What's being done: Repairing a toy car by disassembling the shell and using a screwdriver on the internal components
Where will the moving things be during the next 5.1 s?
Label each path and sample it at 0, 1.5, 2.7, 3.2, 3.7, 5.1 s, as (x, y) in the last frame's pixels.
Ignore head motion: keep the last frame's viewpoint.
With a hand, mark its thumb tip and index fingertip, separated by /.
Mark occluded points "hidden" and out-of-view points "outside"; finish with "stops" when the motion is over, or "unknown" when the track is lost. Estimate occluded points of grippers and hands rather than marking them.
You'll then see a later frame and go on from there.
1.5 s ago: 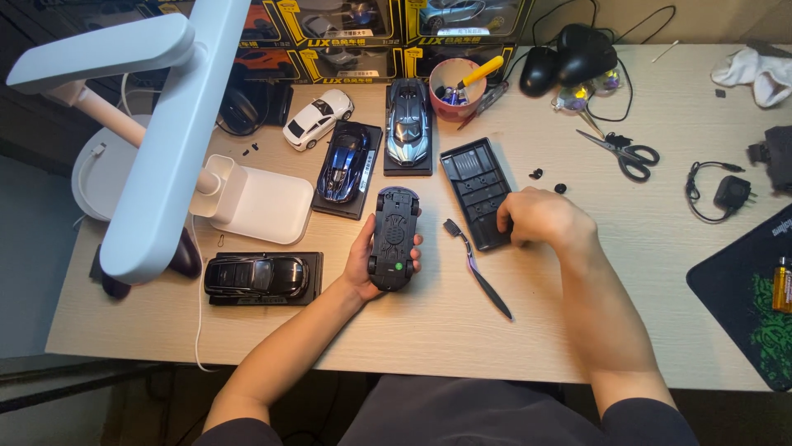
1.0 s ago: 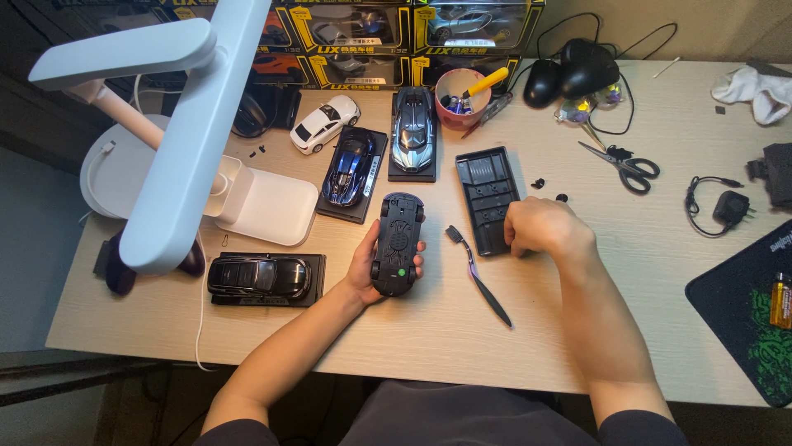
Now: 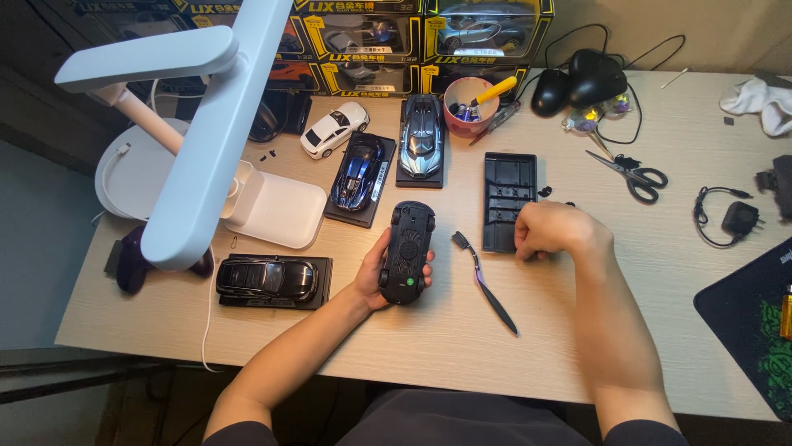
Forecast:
dark toy car with green sticker on its underside: (407, 251) (387, 231) (387, 232) (388, 232) (402, 240) (434, 248)
green-handled screwdriver: hidden (576, 251) (576, 251) (576, 251) (576, 251) (572, 160)
left hand: (388, 225)/(429, 246) (363, 222)/(401, 204) (361, 221)/(403, 205) (361, 221)/(404, 206) (384, 235)/(415, 212) (434, 247)/(446, 228)
right hand: (522, 260)/(527, 259) (414, 272)/(416, 271) (418, 268)/(417, 268) (417, 268)/(406, 264) (564, 233)/(576, 222) (599, 168)/(594, 152)

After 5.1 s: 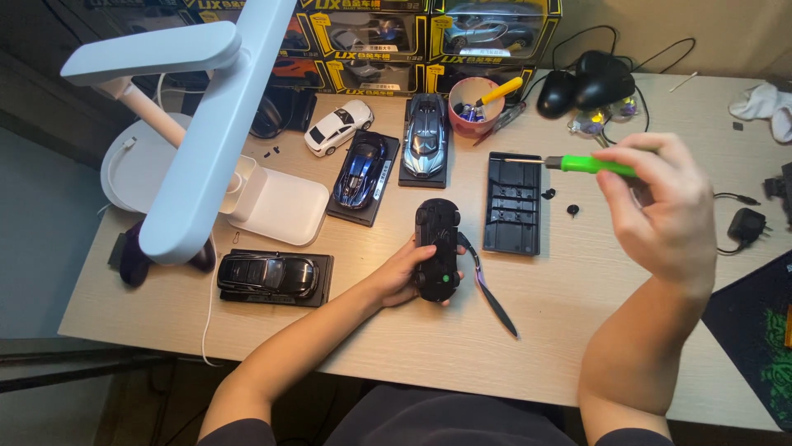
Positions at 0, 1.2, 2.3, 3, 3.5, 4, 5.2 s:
green-handled screwdriver: (577, 164) (473, 198) (470, 205) stops
left hand: (435, 247)/(449, 229) (438, 265)/(446, 240) (437, 264)/(443, 241) (439, 267)/(446, 243) (438, 266)/(444, 242) (440, 268)/(446, 246) (443, 273)/(448, 249)
right hand: (604, 172)/(598, 156) (482, 194)/(483, 187) (477, 207)/(490, 197) (479, 200)/(510, 197) (479, 210)/(489, 197) (474, 207)/(494, 197) (485, 219)/(491, 206)

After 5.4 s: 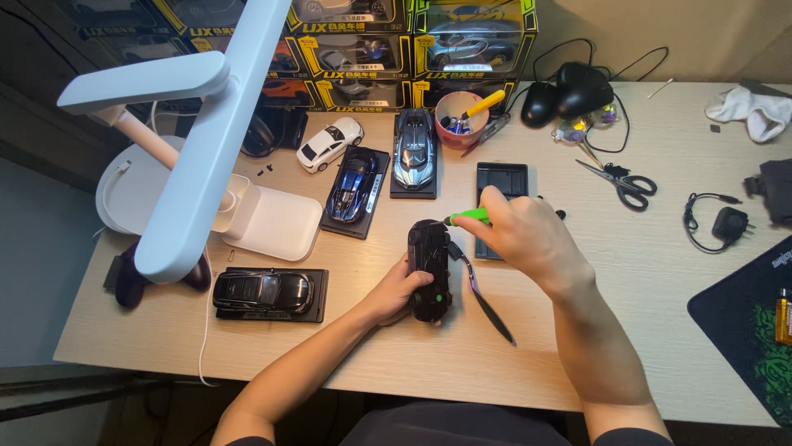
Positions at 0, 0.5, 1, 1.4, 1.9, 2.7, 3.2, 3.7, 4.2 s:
right hand: (466, 221)/(493, 213) (460, 220)/(481, 209) (463, 230)/(470, 202) (460, 226)/(468, 197) (463, 224)/(469, 209) (461, 218)/(494, 217) (463, 223)/(473, 211) (470, 225)/(473, 210) (473, 214)/(491, 208)

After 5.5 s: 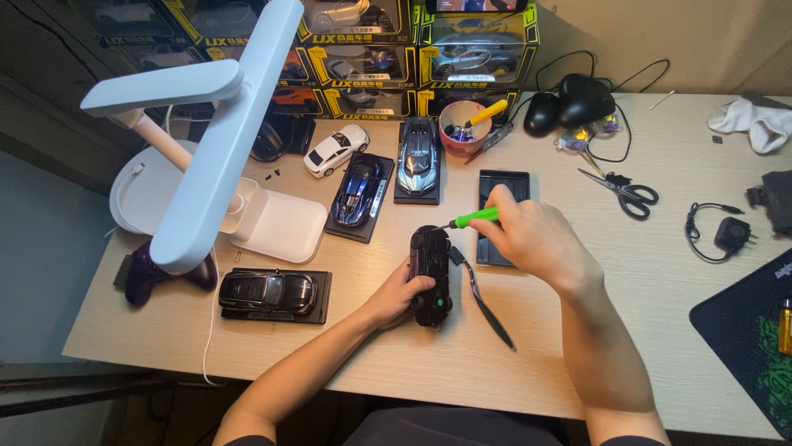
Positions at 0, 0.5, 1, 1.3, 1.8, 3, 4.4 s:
dark toy car with green sticker on its underside: (431, 275) (401, 248) (388, 239) (389, 240) (392, 239) (391, 236) (399, 245)
green-handled screwdriver: (471, 219) (473, 241) (445, 265) (446, 265) (448, 264) (444, 265) (455, 272)
left hand: (433, 282)/(435, 260) (382, 236)/(422, 244) (361, 227)/(409, 233) (368, 229)/(405, 231) (376, 232)/(393, 225) (403, 264)/(394, 228) (421, 263)/(407, 236)
right hand: (482, 223)/(495, 211) (490, 250)/(488, 231) (455, 269)/(454, 257) (453, 270)/(456, 259) (454, 270)/(455, 257) (452, 269)/(445, 257) (453, 269)/(486, 268)

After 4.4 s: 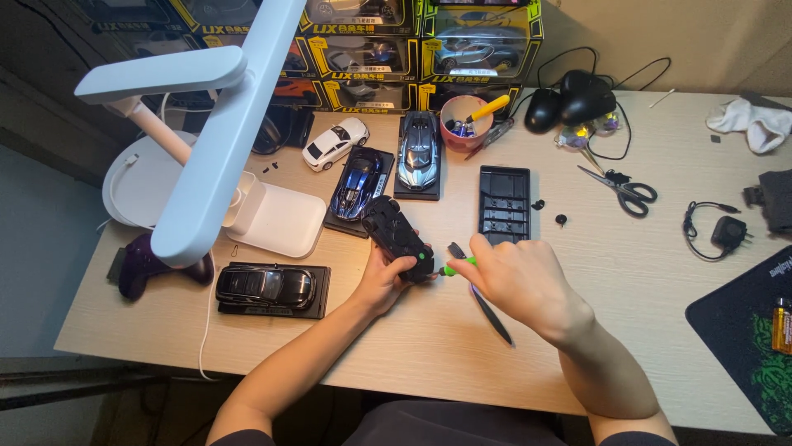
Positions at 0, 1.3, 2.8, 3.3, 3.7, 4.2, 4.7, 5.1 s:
green-handled screwdriver: (457, 268) (460, 295) (455, 296) (454, 298) (459, 290) (454, 295) (452, 294) (461, 289)
left hand: (421, 258)/(407, 230) (415, 258)/(405, 246) (417, 273)/(408, 242) (417, 273)/(412, 241) (417, 272)/(404, 238) stops
right hand: (455, 264)/(487, 263) (480, 305)/(485, 295) (462, 309)/(469, 303) (477, 310)/(469, 307) (466, 295)/(471, 293) (465, 309)/(460, 292) (472, 301)/(463, 299) (460, 294)/(466, 292)

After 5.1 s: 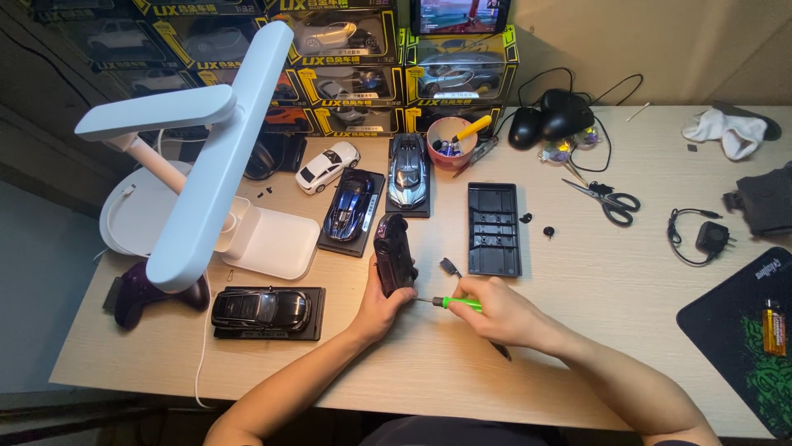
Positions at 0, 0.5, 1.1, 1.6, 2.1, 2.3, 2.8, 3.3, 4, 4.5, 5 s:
dark toy car with green sticker on its underside: (395, 256) (395, 254) (387, 251) (389, 253) (391, 254) (393, 254) (390, 252) (389, 250) (385, 250) (377, 247) (384, 248)
left hand: (415, 291)/(395, 255) (413, 288)/(396, 255) (407, 281)/(391, 253) (407, 287)/(393, 253) (407, 289)/(394, 253) (409, 290)/(396, 258) (407, 289)/(393, 251) (405, 284)/(393, 248) (404, 286)/(389, 252) (398, 270)/(380, 244) (408, 280)/(387, 253)
right hand: (453, 308)/(459, 306) (456, 308)/(455, 303) (467, 311)/(455, 306) (469, 324)/(459, 315) (471, 327)/(474, 323) (462, 325)/(458, 308) (463, 328)/(459, 316) (471, 315)/(468, 314) (453, 323)/(458, 311) (459, 322)/(460, 311) (456, 312)/(466, 314)

